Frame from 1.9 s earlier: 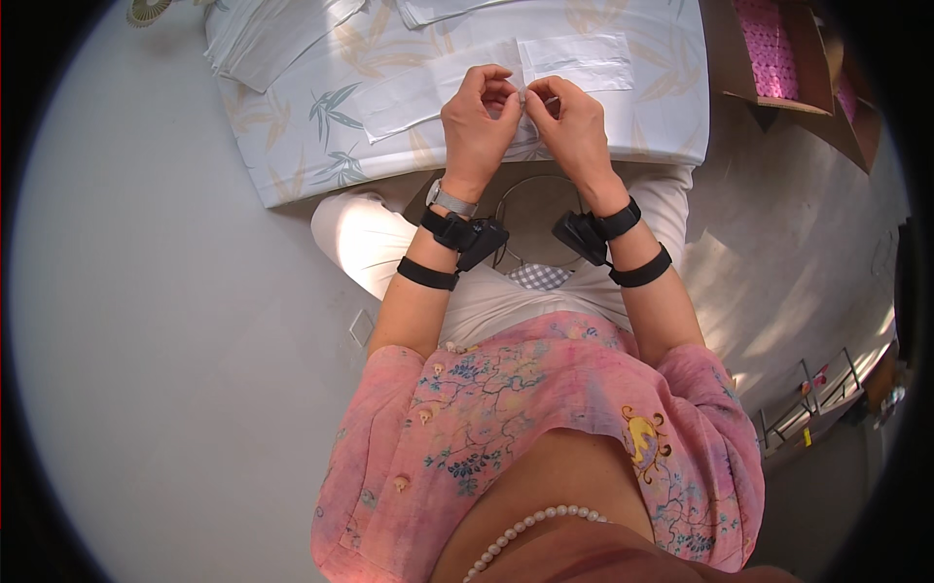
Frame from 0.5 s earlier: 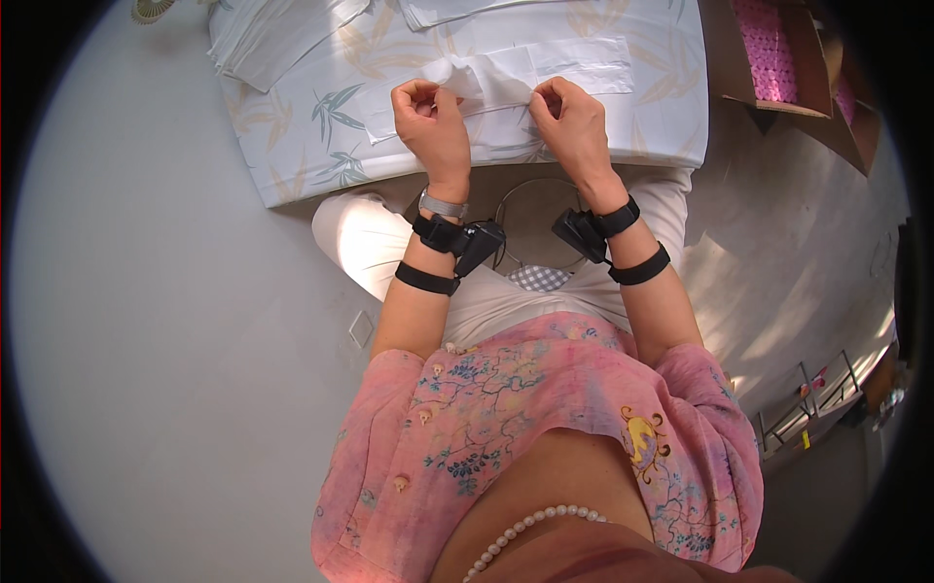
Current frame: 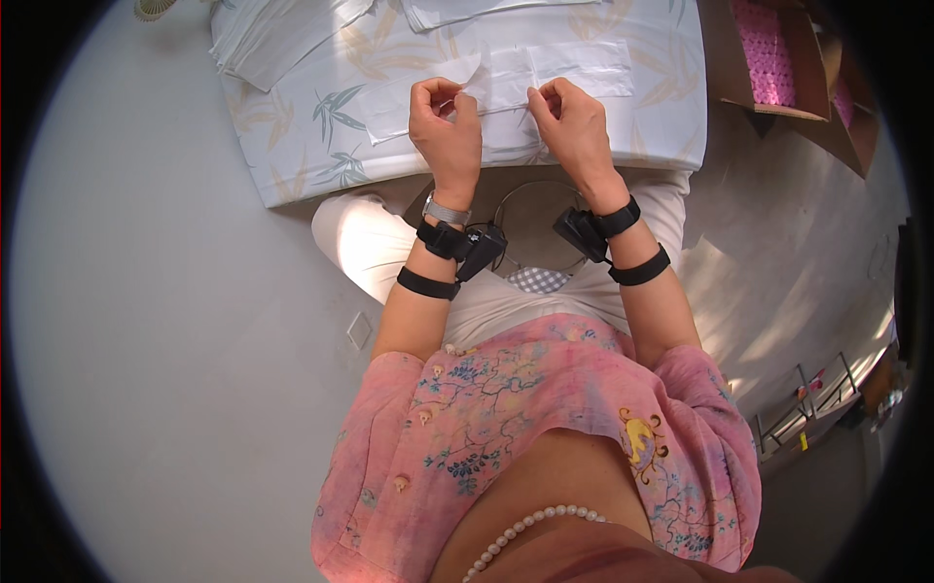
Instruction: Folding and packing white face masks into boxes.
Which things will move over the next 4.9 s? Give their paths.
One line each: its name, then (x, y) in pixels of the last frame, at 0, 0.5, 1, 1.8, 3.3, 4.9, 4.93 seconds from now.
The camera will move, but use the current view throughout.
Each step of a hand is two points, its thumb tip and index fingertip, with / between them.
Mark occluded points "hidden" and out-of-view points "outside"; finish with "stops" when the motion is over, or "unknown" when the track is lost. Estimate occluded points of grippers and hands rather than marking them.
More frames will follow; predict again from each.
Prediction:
white folded mask strip: (455, 96) (455, 97) (454, 97) (449, 96) (447, 88) (399, 105) (399, 105)
white folded mask strip: (579, 66) (579, 66) (579, 66) (579, 66) (587, 60) (498, 76) (498, 76)
left hand: (462, 96)/(453, 88) (470, 98)/(459, 90) (472, 101)/(479, 93) (497, 89)/(485, 86) (358, 119)/(353, 115) (478, 77)/(473, 81) (476, 77)/(469, 81)
right hand: (532, 93)/(541, 102) (537, 96)/(544, 101) (539, 96)/(547, 103) (626, 79)/(648, 66) (627, 60)/(638, 54) (553, 133)/(556, 113) (554, 133)/(557, 113)

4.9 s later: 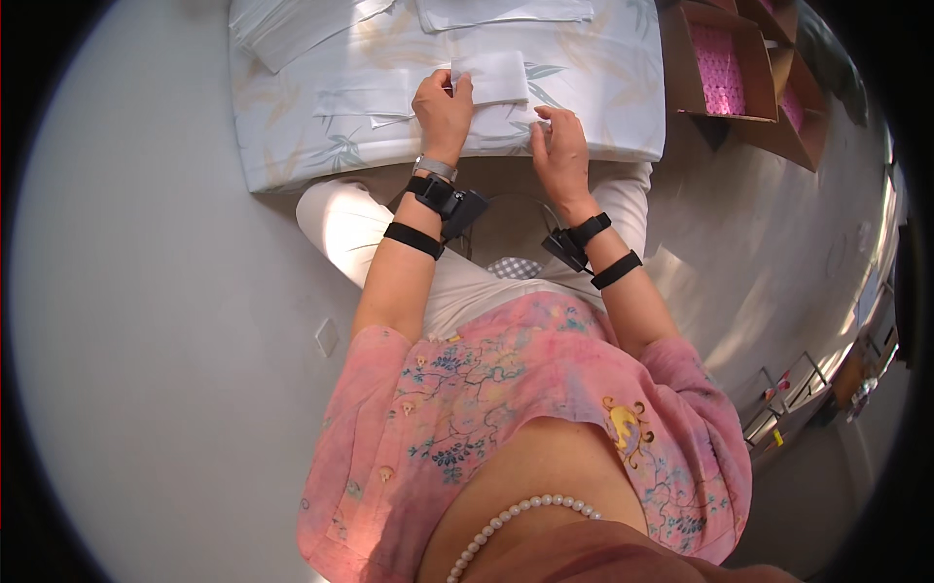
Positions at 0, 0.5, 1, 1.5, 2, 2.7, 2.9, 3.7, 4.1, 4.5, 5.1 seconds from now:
white folded mask strip: (401, 96) (401, 96) (401, 96) (401, 96) (401, 96) (401, 96) (401, 96) (401, 96) (385, 95) (375, 97) (411, 83)
left hand: (470, 78)/(463, 82) (471, 80)/(449, 74) (466, 81)/(444, 73) (462, 84)/(443, 73) (462, 86)/(437, 68) (527, 131)/(525, 90) (530, 134)/(526, 94) (338, 104)/(309, 109) (334, 98)/(326, 101) (375, 63)/(364, 63) (470, 134)/(452, 107)
right hand: (535, 130)/(538, 112) (532, 116)/(533, 86) (523, 109)/(520, 75) (522, 110)/(519, 78) (522, 112)/(519, 81) (539, 90)/(521, 62) (541, 90)/(523, 63) (492, 114)/(468, 91) (483, 115)/(460, 90) (425, 82)/(440, 55) (449, 32)/(457, 36)

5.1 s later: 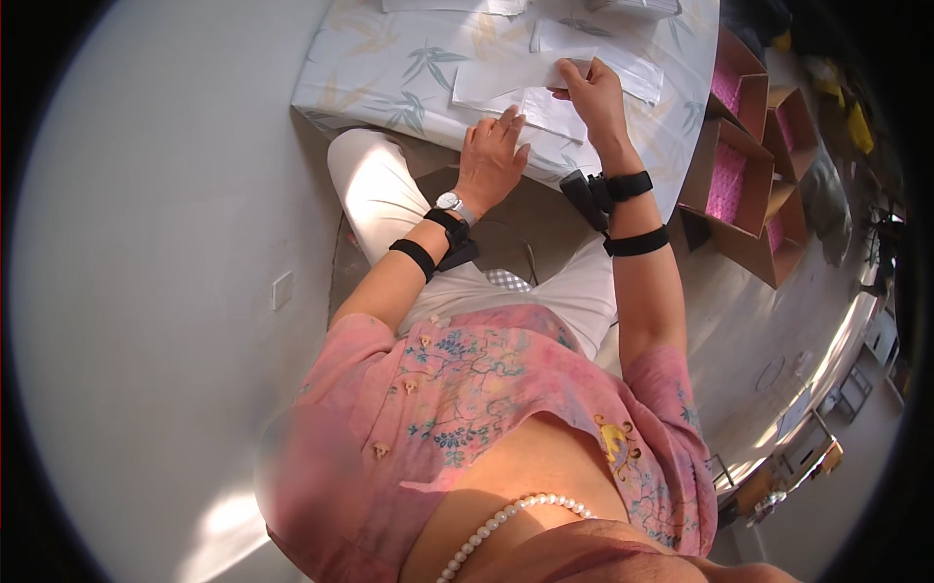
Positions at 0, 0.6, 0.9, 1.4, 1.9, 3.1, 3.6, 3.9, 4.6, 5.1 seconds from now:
white folded mask strip: (511, 82) (559, 98) (565, 103) (572, 111) (572, 113) (565, 119) stops
left hand: (526, 148)/(524, 119) (507, 143)/(490, 109) (508, 147)/(492, 115) (509, 152)/(497, 117) (510, 155)/(499, 120) (507, 157)/(497, 119) (507, 157)/(496, 120) (505, 158)/(495, 120) (502, 154)/(500, 119) (501, 116)/(505, 101)
right hand: (559, 61)/(558, 67) (611, 96)/(608, 100) (621, 104)/(618, 111) (634, 119)/(630, 125) (634, 125)/(631, 130) (625, 149)/(640, 146) (624, 153)/(646, 147) (584, 132)/(603, 106) unknown

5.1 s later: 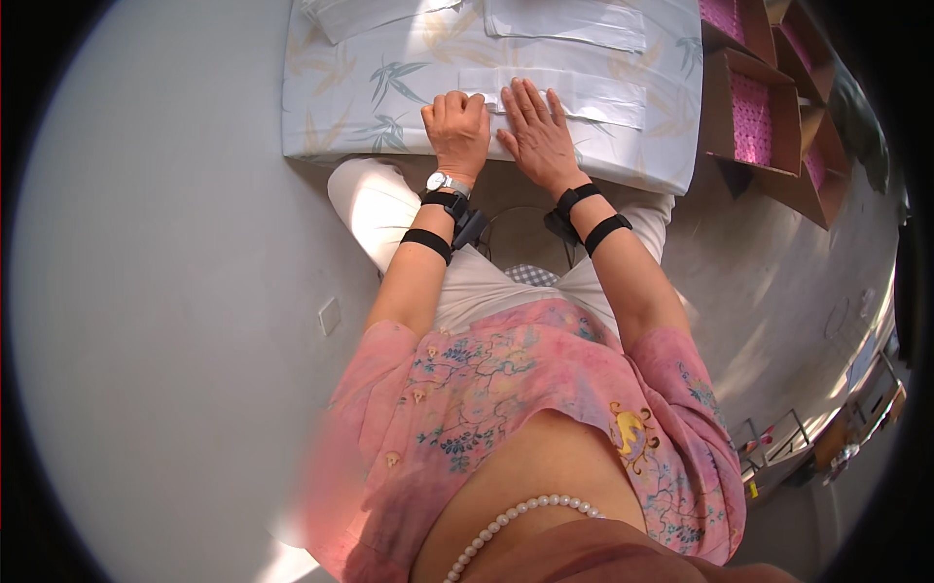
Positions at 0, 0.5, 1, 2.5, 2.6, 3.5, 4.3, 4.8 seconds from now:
white folded mask strip: (555, 96) (547, 94) (578, 91) (568, 94) stops
left hand: (482, 110)/(479, 94) (450, 91)/(444, 91) (520, 86)/(507, 81) (549, 98)/(545, 85) (550, 98)/(546, 85) (522, 117)/(511, 94) (508, 110)/(501, 92) (514, 103)/(508, 71)

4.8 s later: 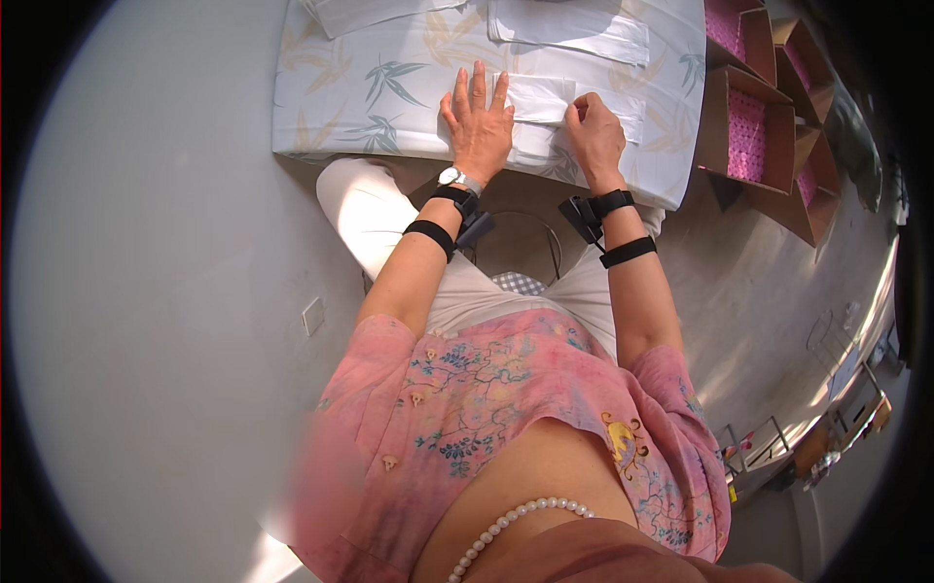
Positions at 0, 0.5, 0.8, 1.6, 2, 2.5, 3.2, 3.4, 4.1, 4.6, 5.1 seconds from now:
white folded mask strip: (569, 28) (569, 28) (569, 28) (569, 28) (569, 28) (569, 28) (568, 29) (567, 28) (561, 26) (487, 69) (499, 99)
left hand: (510, 110)/(507, 77) (507, 110)/(506, 77) (505, 112)/(505, 77) (502, 110)/(492, 74) (517, 64)/(519, 39) (519, 64)/(523, 39) (520, 66)/(524, 43) (520, 66)/(524, 42) (520, 65)/(520, 37) (453, 49)/(494, 50) (429, 86)/(431, 85)
right hand: (571, 108)/(577, 109) (589, 109)/(597, 91) (526, 129)/(543, 88) (522, 134)/(539, 93) (538, 112)/(557, 77) (627, 55)/(640, 57) (624, 56)/(632, 54) (624, 55)/(630, 51) (607, 42)/(609, 40) (496, 79)/(501, 68) (570, 107)/(573, 107)

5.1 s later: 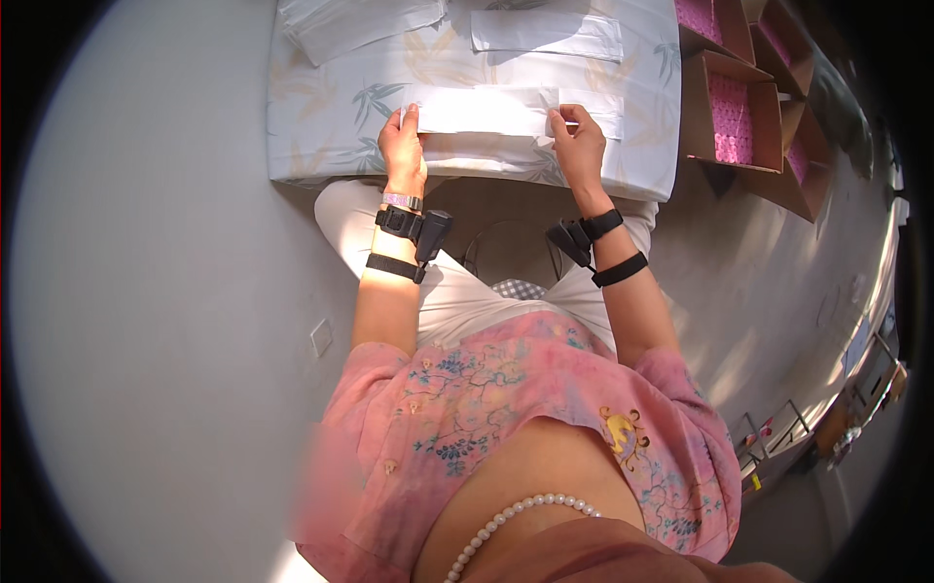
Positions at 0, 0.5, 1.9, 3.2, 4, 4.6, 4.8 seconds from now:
left hand: (413, 105)/(415, 103) (406, 112)/(407, 115) (417, 113)/(398, 109) (530, 115)/(526, 119) (528, 119)/(519, 109) stops
right hand: (550, 111)/(553, 112) (548, 115)/(553, 113) (546, 118)/(553, 111) (540, 123)/(542, 114) (538, 127)/(539, 122) stops

